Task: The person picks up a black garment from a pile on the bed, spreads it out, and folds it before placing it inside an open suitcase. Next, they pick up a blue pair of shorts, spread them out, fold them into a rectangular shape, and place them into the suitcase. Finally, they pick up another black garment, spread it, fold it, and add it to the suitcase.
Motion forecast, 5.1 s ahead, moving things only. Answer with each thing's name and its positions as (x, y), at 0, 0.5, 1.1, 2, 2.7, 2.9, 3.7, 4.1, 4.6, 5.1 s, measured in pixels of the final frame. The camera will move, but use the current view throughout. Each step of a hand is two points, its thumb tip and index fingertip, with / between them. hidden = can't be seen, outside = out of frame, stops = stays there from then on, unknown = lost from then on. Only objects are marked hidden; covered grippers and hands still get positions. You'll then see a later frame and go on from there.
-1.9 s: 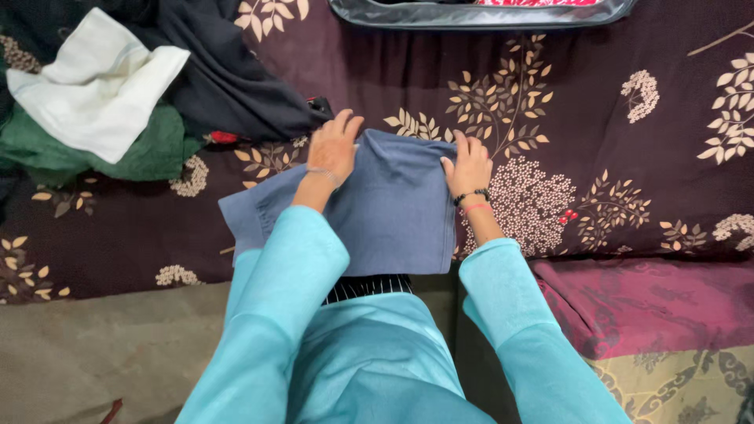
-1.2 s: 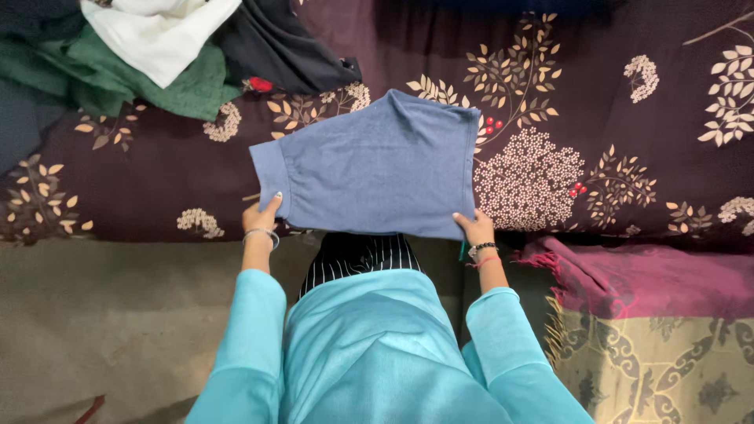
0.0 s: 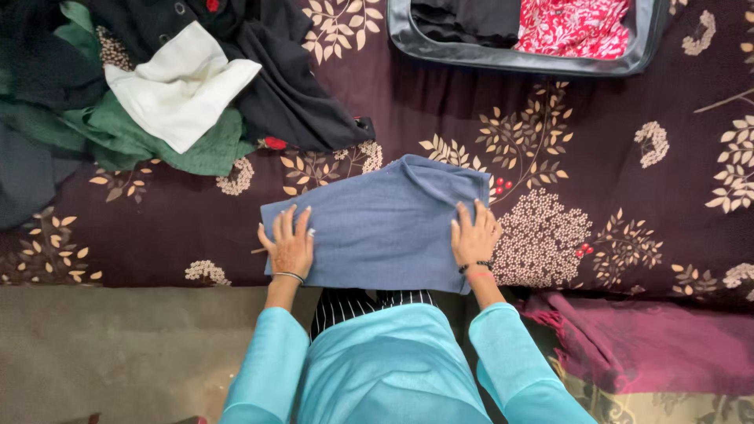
blue shorts: (377, 227) (377, 229) (374, 248) (372, 249) (375, 254) (377, 250) (371, 229) (385, 225) (427, 222) (437, 222)
left hand: (312, 233)/(307, 209) (292, 207)/(293, 192) (287, 240)/(293, 231) (294, 241)/(286, 236) (301, 258)/(266, 219) (291, 261)/(286, 219) (291, 204)/(273, 200) (299, 235)/(286, 212) (422, 260)/(424, 236) (382, 278)/(374, 256)
right hand: (448, 224)/(457, 201) (448, 183)/(447, 170) (454, 270)/(448, 262) (411, 280)/(422, 252) (387, 290)/(391, 260) (399, 276)/(394, 255) (418, 195)/(416, 185) (379, 250)/(376, 227) (427, 244)/(431, 226) (468, 246)/(474, 235)

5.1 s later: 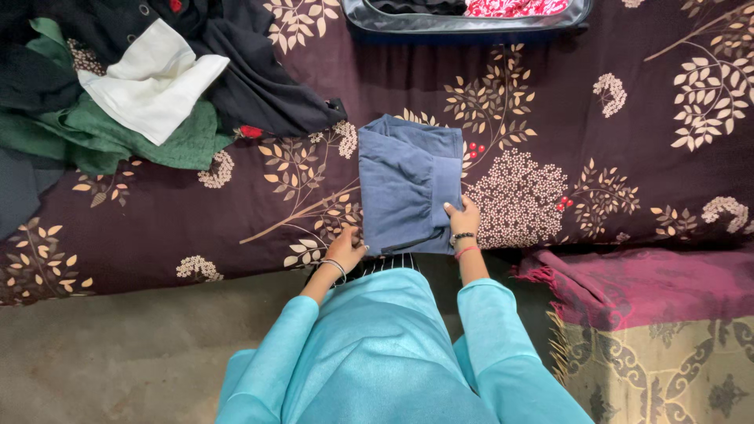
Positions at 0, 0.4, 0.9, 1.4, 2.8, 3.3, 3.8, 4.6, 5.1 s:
blue shorts: (410, 186) (406, 187) (418, 199) (518, 147) outside outside outside outside outside
left hand: (366, 248)/(355, 229) (377, 237)/(364, 225) (383, 231)/(371, 188) (492, 179)/(476, 125) outside outside outside outside outside
right hand: (443, 204)/(448, 194) (444, 203)/(440, 208) (462, 216)/(454, 195) (590, 145)/(572, 114) outside outside outside outside outside

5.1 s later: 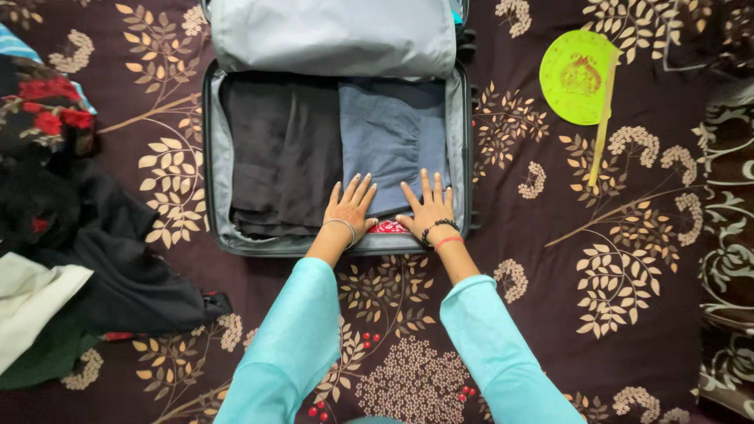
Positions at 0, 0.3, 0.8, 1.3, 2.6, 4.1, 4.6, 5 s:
blue shorts: (394, 144) (373, 110) stops
black shorts with red stripes: (38, 212) (38, 212) (38, 212) (38, 212) (38, 212) (79, 329) (229, 354) (211, 356)
open suitcase with grey lining: (338, 127) (344, 98) (339, 115) (319, 108) stops
left hand: (377, 221)/(374, 184) (376, 246)/(369, 226) (247, 265)/(245, 248) (233, 376)/(206, 348) outside outside (103, 398)/(170, 386) (146, 422)/(154, 407)
right hand: (397, 219)/(403, 182) (401, 227)/(409, 225) (387, 272)/(390, 247) (242, 363)/(223, 332) outside outside outside/(151, 418) outside

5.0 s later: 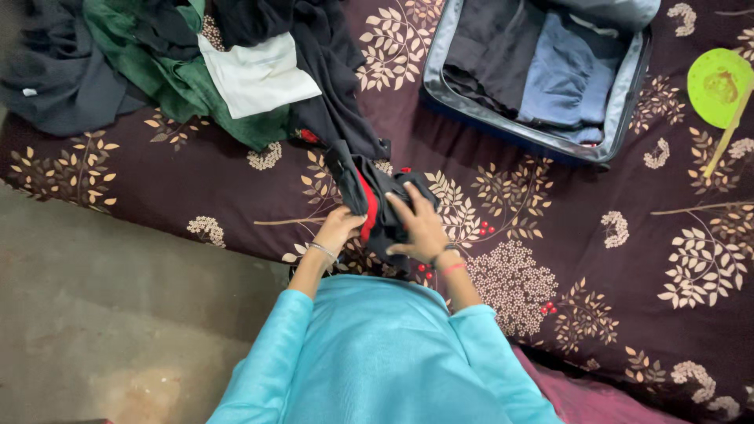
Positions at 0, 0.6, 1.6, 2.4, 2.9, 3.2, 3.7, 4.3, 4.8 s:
black shorts with red stripes: (383, 210) (369, 227) (389, 225) (384, 184) (372, 187) (369, 201) (389, 209) (340, 232) (372, 211)
left hand: (364, 217)/(368, 211) (292, 247)/(284, 234) (338, 199)/(320, 190) (309, 188)/(294, 184) (272, 190)/(258, 175) (269, 206)/(257, 192) (377, 160)/(394, 139) (277, 218)/(279, 212) (327, 203)/(326, 194)
right hand: (390, 248)/(393, 195) (437, 190)/(438, 184) (502, 204)/(502, 198) (417, 237)/(419, 216) (413, 256)/(410, 249) (420, 240)/(420, 229) (452, 194)/(450, 151) (394, 256)/(399, 249) (418, 236)/(427, 234)

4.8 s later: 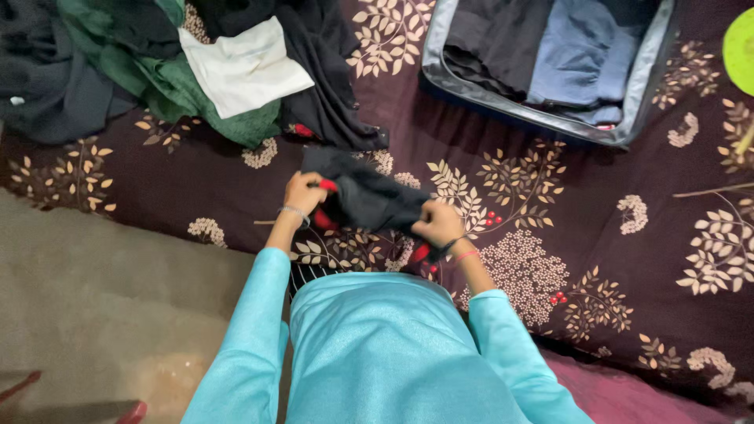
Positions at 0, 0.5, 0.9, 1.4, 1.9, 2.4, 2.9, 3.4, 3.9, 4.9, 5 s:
black shorts with red stripes: (371, 200) (413, 166) (406, 197) (410, 198) (411, 197) (424, 169) (419, 170) (415, 186) (413, 179) (418, 181) (420, 178)
left hand: (324, 195)/(322, 185) (327, 186)/(331, 185) (325, 257)/(334, 252) (355, 132)/(360, 122) (372, 151)/(373, 120) (363, 94)/(360, 85) (353, 213)/(342, 182) (329, 224)/(306, 214) (336, 210)/(333, 220) (331, 255)/(336, 226) (331, 249)/(336, 224)
right hand: (418, 225)/(427, 222) (463, 245)/(469, 231) (453, 279)/(449, 264) (488, 178)/(504, 168) (482, 165)/(486, 166) (558, 118)/(559, 109) (466, 234)/(481, 211) (493, 257)/(500, 252) (405, 314)/(411, 286) (486, 247)/(503, 237) (493, 237)/(516, 226)

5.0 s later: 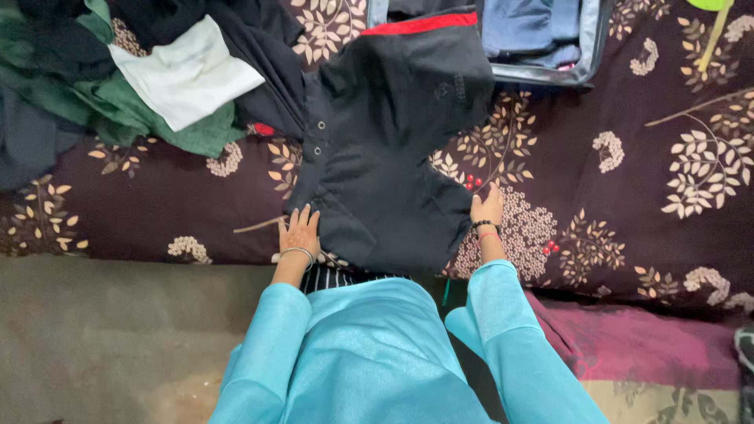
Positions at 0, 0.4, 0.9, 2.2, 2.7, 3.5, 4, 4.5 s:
black shorts with red stripes: (389, 147) (385, 157) (381, 136) (376, 222) (381, 222) (397, 226) (397, 234) (384, 223)
left hand: (317, 237)/(316, 210) (317, 223)/(312, 215) (330, 74)/(329, 44) (301, 251)/(301, 237) (307, 251)/(305, 239) (424, 223)/(444, 199) (432, 183)/(433, 178) (329, 183)/(324, 165)
right hand: (474, 190)/(494, 175) (484, 197)/(484, 194) (426, 45)/(407, 6) (418, 297)/(411, 287) (445, 250)/(445, 243) (443, 243)/(441, 230) (471, 225)/(472, 220) (473, 218)/(477, 214)

